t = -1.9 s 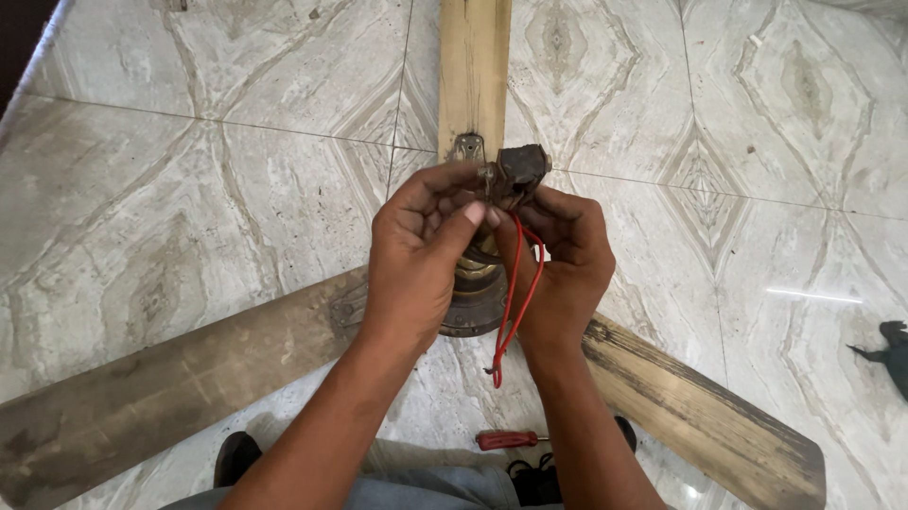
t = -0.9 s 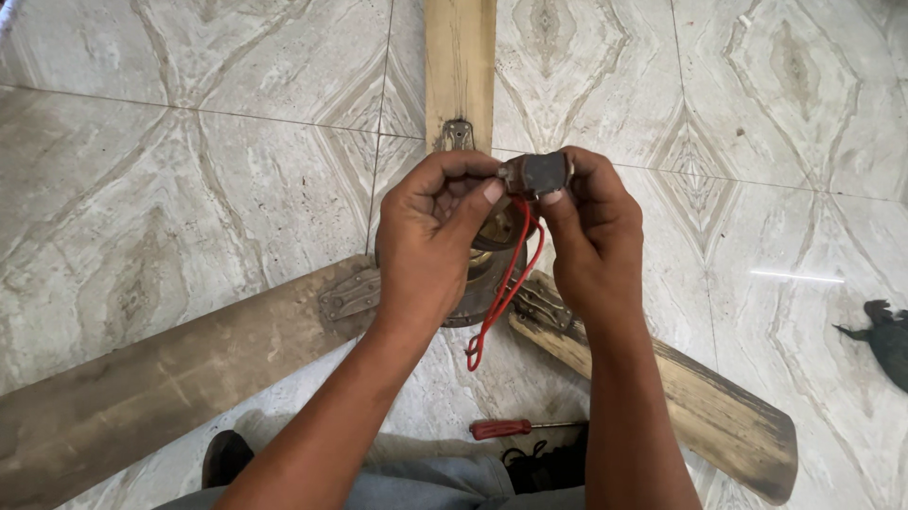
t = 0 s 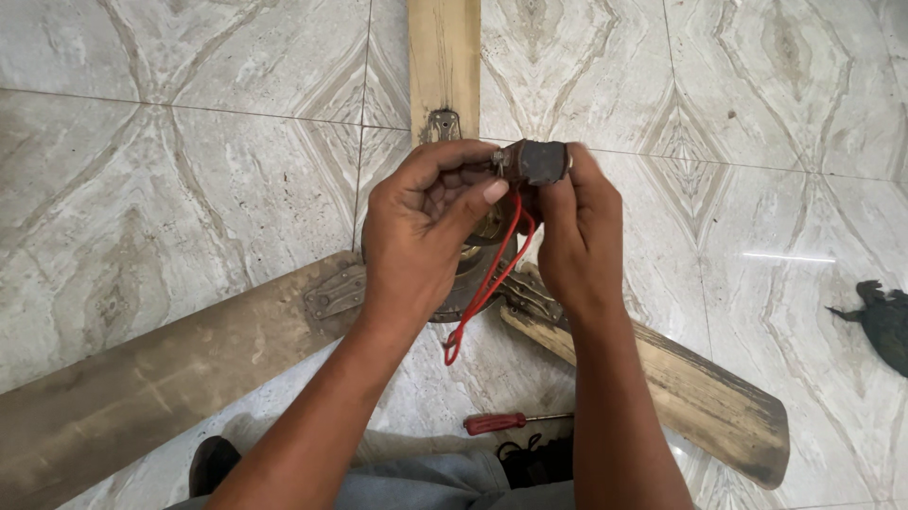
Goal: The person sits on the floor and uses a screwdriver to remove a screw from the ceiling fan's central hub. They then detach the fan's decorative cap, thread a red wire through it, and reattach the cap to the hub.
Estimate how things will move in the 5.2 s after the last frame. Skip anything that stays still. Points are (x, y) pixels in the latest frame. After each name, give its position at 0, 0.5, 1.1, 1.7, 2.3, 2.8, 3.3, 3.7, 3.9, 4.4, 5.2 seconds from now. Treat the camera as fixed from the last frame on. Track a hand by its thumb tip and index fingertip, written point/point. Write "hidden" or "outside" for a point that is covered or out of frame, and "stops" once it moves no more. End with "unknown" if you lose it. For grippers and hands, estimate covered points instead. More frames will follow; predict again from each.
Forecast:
ceiling fan's metal shackle bracket with red wire: (533, 164) (529, 125) (535, 147) (538, 139) (536, 138) (541, 152) stops
right hand: (551, 164)/(517, 173) (530, 168)/(522, 188) (543, 172)/(518, 159) (552, 155)/(530, 163) (546, 167)/(521, 180) (551, 165)/(519, 174) (555, 164)/(522, 194) (546, 173)/(522, 176) (542, 178)/(525, 180) (538, 184)/(519, 172) (541, 189)/(516, 176)

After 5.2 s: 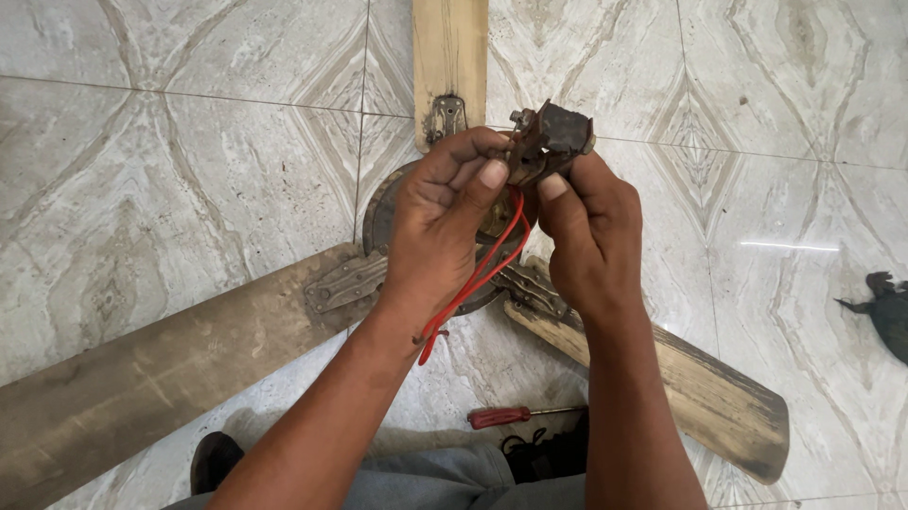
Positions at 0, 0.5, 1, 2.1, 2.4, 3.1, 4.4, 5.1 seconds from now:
ceiling fan's metal shackle bracket with red wire: (550, 139) (545, 139) (551, 142) (556, 129) (560, 123) (535, 114) (534, 148) (570, 48)
left hand: (499, 168)/(507, 144) (488, 156)/(504, 145) (495, 155)/(513, 145) (505, 164)/(517, 147) (501, 164)/(516, 149) (485, 139)/(496, 132) (492, 119)/(491, 151) (325, 295)/(294, 267)
right hand: (552, 180)/(526, 165) (550, 171)/(514, 162) (559, 170)/(523, 154) (554, 168)/(549, 168) (548, 158)/(543, 162) (551, 168)/(549, 146) (571, 148)/(543, 152) (459, 380)/(469, 344)

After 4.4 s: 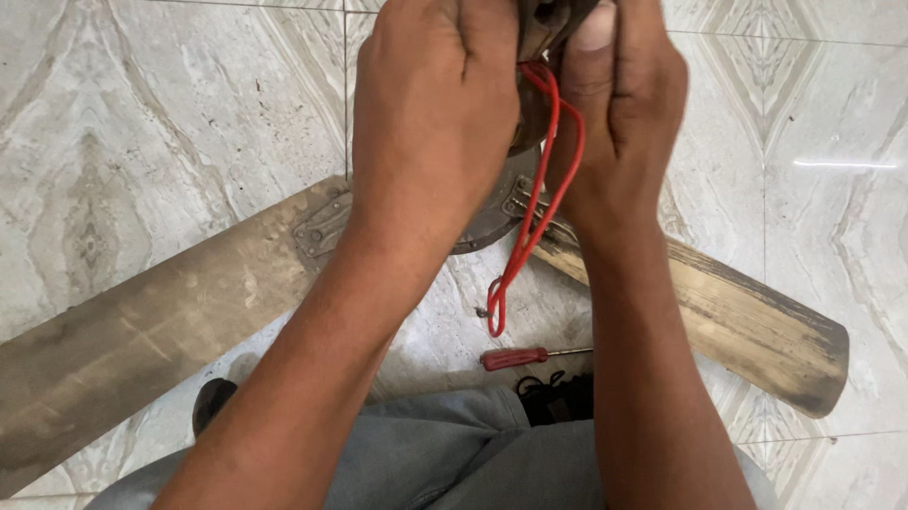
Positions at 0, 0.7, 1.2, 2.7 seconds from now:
ceiling fan's metal shackle bracket with red wire: (550, 20) outside outside outside
left hand: outside/(494, 31) (314, 229)/(278, 198) (433, 237)/(324, 103) outside/(542, 31)
right hand: (602, 11)/(564, 29) (472, 317)/(481, 280) (464, 338)/(472, 303) (574, 104)/(543, 122)

